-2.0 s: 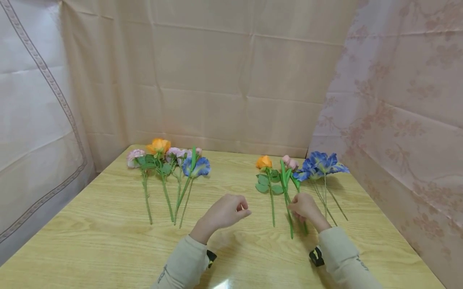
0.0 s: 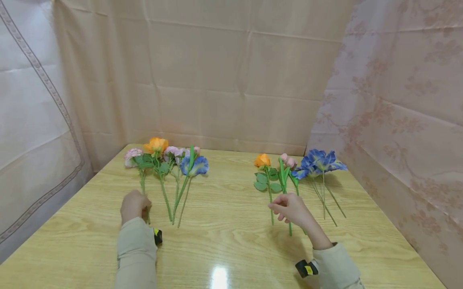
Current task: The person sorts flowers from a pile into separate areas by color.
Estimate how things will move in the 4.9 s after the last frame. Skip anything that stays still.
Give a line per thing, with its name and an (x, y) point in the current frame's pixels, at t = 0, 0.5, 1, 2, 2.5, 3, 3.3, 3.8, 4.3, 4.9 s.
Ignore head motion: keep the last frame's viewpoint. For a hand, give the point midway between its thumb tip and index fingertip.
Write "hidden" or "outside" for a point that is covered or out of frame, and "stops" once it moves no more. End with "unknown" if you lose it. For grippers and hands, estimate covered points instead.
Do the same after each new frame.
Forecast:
pink rose spray with two blooms and a green bud: (141, 171) (141, 171) (140, 169) (119, 142) (141, 123) (174, 116) (202, 122) (226, 129) (233, 133) (231, 156)
left hand: (146, 208) (147, 207) (144, 209) (142, 192) (164, 177) (195, 182) (213, 189) (231, 199) (236, 201) (235, 199)
right hand: (271, 206) (270, 207) (270, 208) (269, 210) (265, 213) (256, 216) (246, 214) (233, 215) (234, 216) (237, 222)

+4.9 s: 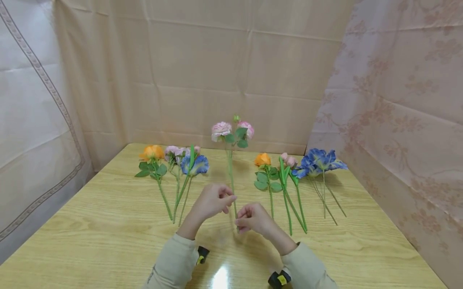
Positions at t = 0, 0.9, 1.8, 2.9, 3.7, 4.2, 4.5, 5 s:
pink rose spray with two blooms and a green bud: (231, 156) (227, 176) stops
left hand: (236, 198) (236, 201) (235, 203) (198, 181) (177, 201) (176, 201) (176, 202) (169, 201)
right hand: (237, 222) (243, 224) (243, 227) (242, 227) (241, 229) stops

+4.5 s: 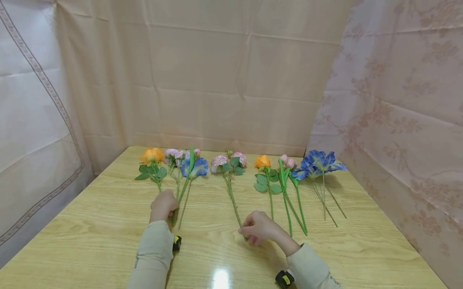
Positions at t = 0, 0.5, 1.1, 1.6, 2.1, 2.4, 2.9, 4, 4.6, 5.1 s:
light pink peony with a pink bud: (177, 173) (173, 170) (163, 157) (172, 140) (182, 136) (193, 136) (218, 144) (230, 164) (230, 174) (229, 183)
left hand: (176, 205) (169, 204) (167, 194) (180, 183) (194, 187) (206, 190) (226, 202) (234, 208) (234, 215) (233, 216)
right hand: (241, 232) (241, 233) (240, 232) (239, 228) (237, 221) (235, 219) (229, 218) (239, 216) (241, 218) (242, 220)

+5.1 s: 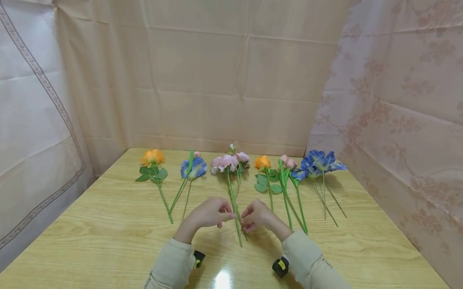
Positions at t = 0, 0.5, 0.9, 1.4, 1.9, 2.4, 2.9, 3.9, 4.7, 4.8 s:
large orange rose with leaves: (158, 180) (158, 180) (158, 180) (157, 180) (156, 181) hidden hidden (186, 152) (228, 160) (228, 160)
left hand: (233, 217) (217, 202) (171, 191) (166, 205) (165, 210) unknown
right hand: (242, 220) (241, 219) (239, 220) (238, 222) (238, 223) (238, 225) (238, 225) (235, 215) (231, 218) (232, 218)

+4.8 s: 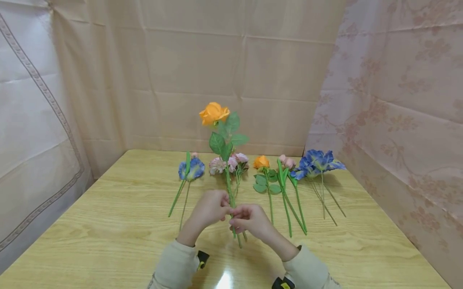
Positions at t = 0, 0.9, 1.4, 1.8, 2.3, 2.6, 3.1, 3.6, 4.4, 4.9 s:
large orange rose with leaves: (226, 161) (258, 163) (263, 174) (261, 180) (256, 184) stops
left hand: (231, 209) (237, 207) (237, 209) (238, 210) (237, 211) (236, 211) (216, 197) (188, 192) (174, 203) (173, 199)
right hand: (231, 219) (255, 211) (263, 214) (264, 216) (262, 219) (260, 220) (257, 221) stops

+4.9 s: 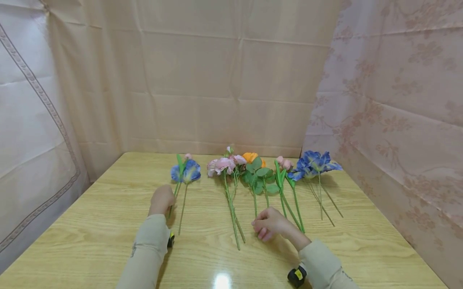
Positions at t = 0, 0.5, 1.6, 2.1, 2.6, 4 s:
pink tulip with green leaves: (179, 181) (184, 167) (214, 152) (235, 162) (243, 162) (284, 185)
left hand: (171, 202) (179, 196) (218, 198) (236, 206) (243, 210) (244, 220)
right hand: (254, 225) (253, 225) (242, 219) (237, 216) (241, 216) (290, 217)

